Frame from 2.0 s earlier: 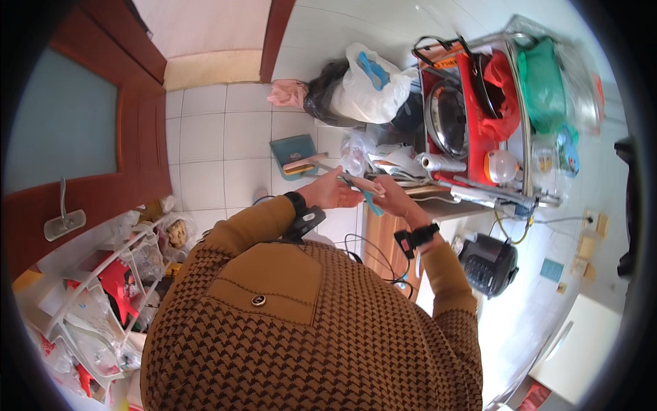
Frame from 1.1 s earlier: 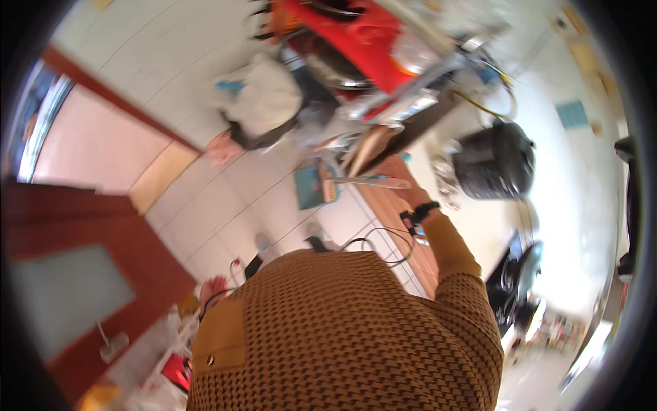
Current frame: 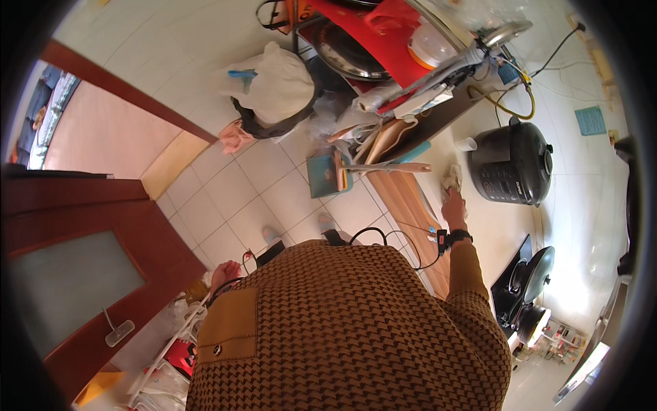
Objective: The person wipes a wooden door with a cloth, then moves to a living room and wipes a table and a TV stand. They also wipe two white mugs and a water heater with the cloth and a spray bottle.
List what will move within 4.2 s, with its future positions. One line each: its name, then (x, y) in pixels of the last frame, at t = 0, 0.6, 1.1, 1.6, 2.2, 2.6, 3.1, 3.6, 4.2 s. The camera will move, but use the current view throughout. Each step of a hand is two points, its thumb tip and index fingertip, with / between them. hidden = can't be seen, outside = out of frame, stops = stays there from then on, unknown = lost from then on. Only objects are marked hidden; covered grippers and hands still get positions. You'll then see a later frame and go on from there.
beige cleaning cloth: (452, 183) (316, 178) (96, 240) (94, 231) (77, 212) (80, 222) (67, 248) (67, 249) (43, 258)
left hand: (228, 259)/(233, 260) (182, 229)/(190, 224) (118, 230)/(120, 206) (88, 225)/(87, 212) (69, 220)/(66, 208) (54, 272)/(52, 264) unknown
right hand: (448, 200)/(447, 191) (342, 164)/(338, 159) (118, 202)/(119, 198) (114, 195)/(118, 169) (71, 207)/(74, 211) (77, 207)/(76, 220) (61, 238)/(62, 245) (62, 241)/(64, 247) (42, 259)/(41, 262)

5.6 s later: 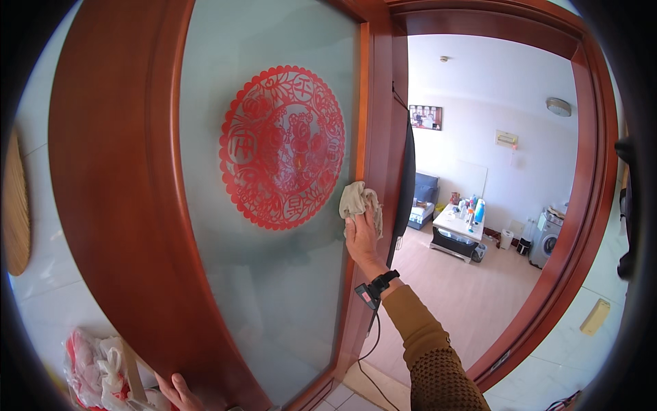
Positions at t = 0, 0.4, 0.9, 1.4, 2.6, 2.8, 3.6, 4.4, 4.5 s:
beige cleaning cloth: (360, 206) (372, 135) (377, 122) (359, 295) (358, 279) (345, 266) (336, 214) (251, 284) (244, 275)
wooden door with frosted glass: (262, 206) (243, 201) (237, 241) (246, 273) (253, 287) (253, 277) (272, 281) (272, 306) (274, 308)
left hand: (175, 370)/(162, 354) (163, 374)/(146, 366) (127, 392)/(119, 390) (124, 385)/(116, 373) (159, 389)/(151, 380) (175, 382)/(170, 370) (178, 373)/(164, 355) (178, 375)/(173, 355) (178, 377)/(174, 355)
right hand: (348, 218)/(355, 196) (366, 148)/(364, 139) (377, 100)/(375, 98) (351, 303)/(348, 293) (357, 277)/(366, 269) (335, 280)/(349, 259) (326, 220)/(342, 202) (265, 326)/(255, 309) (255, 317)/(249, 296)

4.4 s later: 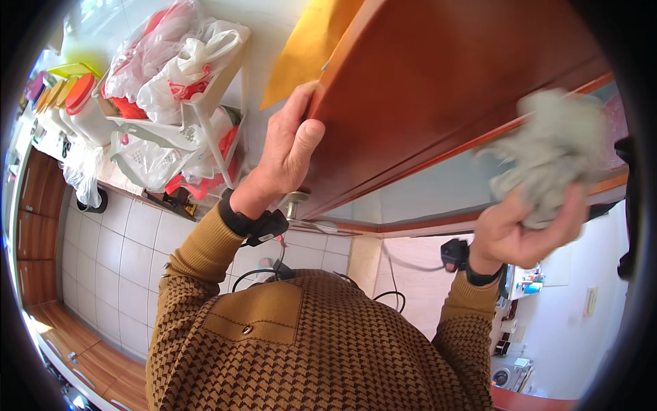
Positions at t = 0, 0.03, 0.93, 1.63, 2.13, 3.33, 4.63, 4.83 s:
beige cleaning cloth: (547, 154) (563, 147) (299, 186) (294, 167) (257, 180) (250, 181) (271, 148) (280, 167)
wooden door with frosted glass: (452, 154) (451, 158) (463, 160) (463, 162) (447, 160) (414, 165) (422, 167) (424, 170)
left hand: (323, 120)/(328, 90) (320, 122)/(326, 91) (251, 123)/(313, 123) (244, 126)/(304, 120) (274, 208)/(275, 176) (262, 194)/(260, 179) (273, 178)/(274, 158) (284, 184)/(284, 162)
right hand: (492, 188)/(523, 173) (505, 173)/(540, 161) (324, 195)/(313, 183) (307, 189)/(296, 178) (294, 216)/(279, 182) (310, 227)/(309, 219) stops

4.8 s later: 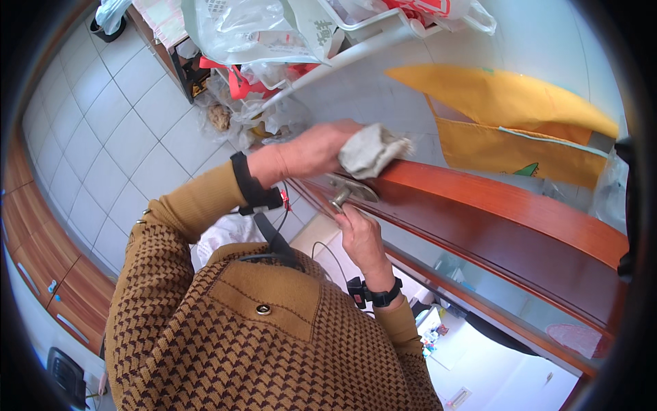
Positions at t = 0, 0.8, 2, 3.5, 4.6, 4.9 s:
beige cleaning cloth: (372, 150) (374, 155) (311, 157) (451, 311) (450, 282) (420, 267)
wooden door with frosted glass: (477, 257) (474, 261) (456, 265) (529, 240) stops
left hand: (361, 168)/(380, 148) (361, 157)/(375, 159) (293, 169)/(308, 164) (456, 303)/(482, 304) (449, 280)/(456, 286) (416, 269)/(422, 271)
right hand: (338, 215)/(341, 206) (334, 225)/(336, 215) (326, 236)/(330, 232) (339, 324)/(337, 321) (340, 323)/(339, 319) (362, 322)/(360, 318)

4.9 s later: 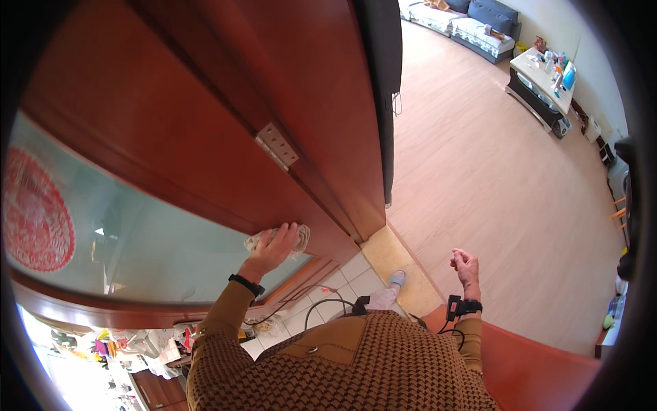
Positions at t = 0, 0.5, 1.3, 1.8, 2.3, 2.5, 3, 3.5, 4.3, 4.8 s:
beige cleaning cloth: (280, 239) (325, 137) (318, 14) (308, 132) (412, 143) (427, 146) (492, 72) (527, 62) (543, 72) (539, 87)
left hand: (286, 241)/(294, 229) (306, 157)/(295, 124) (296, 42)/(283, 13) (313, 130)/(273, 139) (421, 194)/(422, 204) (423, 136)/(426, 142) (488, 64)/(490, 70) (524, 57)/(526, 63) (518, 49)/(518, 52) (520, 53)/(520, 56)
right hand: (455, 252)/(452, 252) (466, 226)/(463, 228) (518, 199)/(516, 203) (520, 185)/(518, 189) (554, 182)/(552, 186) (562, 171)/(560, 175) (554, 129)/(552, 135) (530, 62)/(532, 61) (542, 70)/(550, 76) (536, 84)/(545, 93)

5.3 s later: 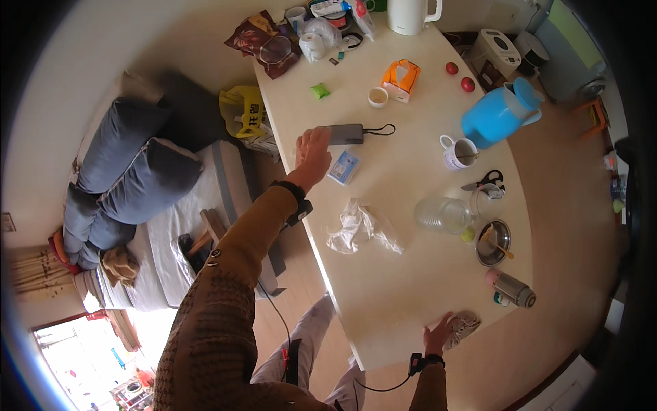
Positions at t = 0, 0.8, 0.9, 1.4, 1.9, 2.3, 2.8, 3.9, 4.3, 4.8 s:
beige cleaning cloth: (460, 328) (456, 324) (443, 321) (438, 329) stops
gray power bank with strap: (343, 135) (285, 181) (290, 217) (366, 402) outside (550, 406) hidden hidden hidden hidden
left hand: (326, 154)/(331, 131) (281, 193)/(286, 188) (282, 229)/(288, 223) outside/(367, 396) outside outside/(550, 401) unknown
right hand: (422, 329)/(454, 312) (430, 332)/(453, 322) (417, 333)/(439, 319) (424, 384)/(423, 379) outside unknown

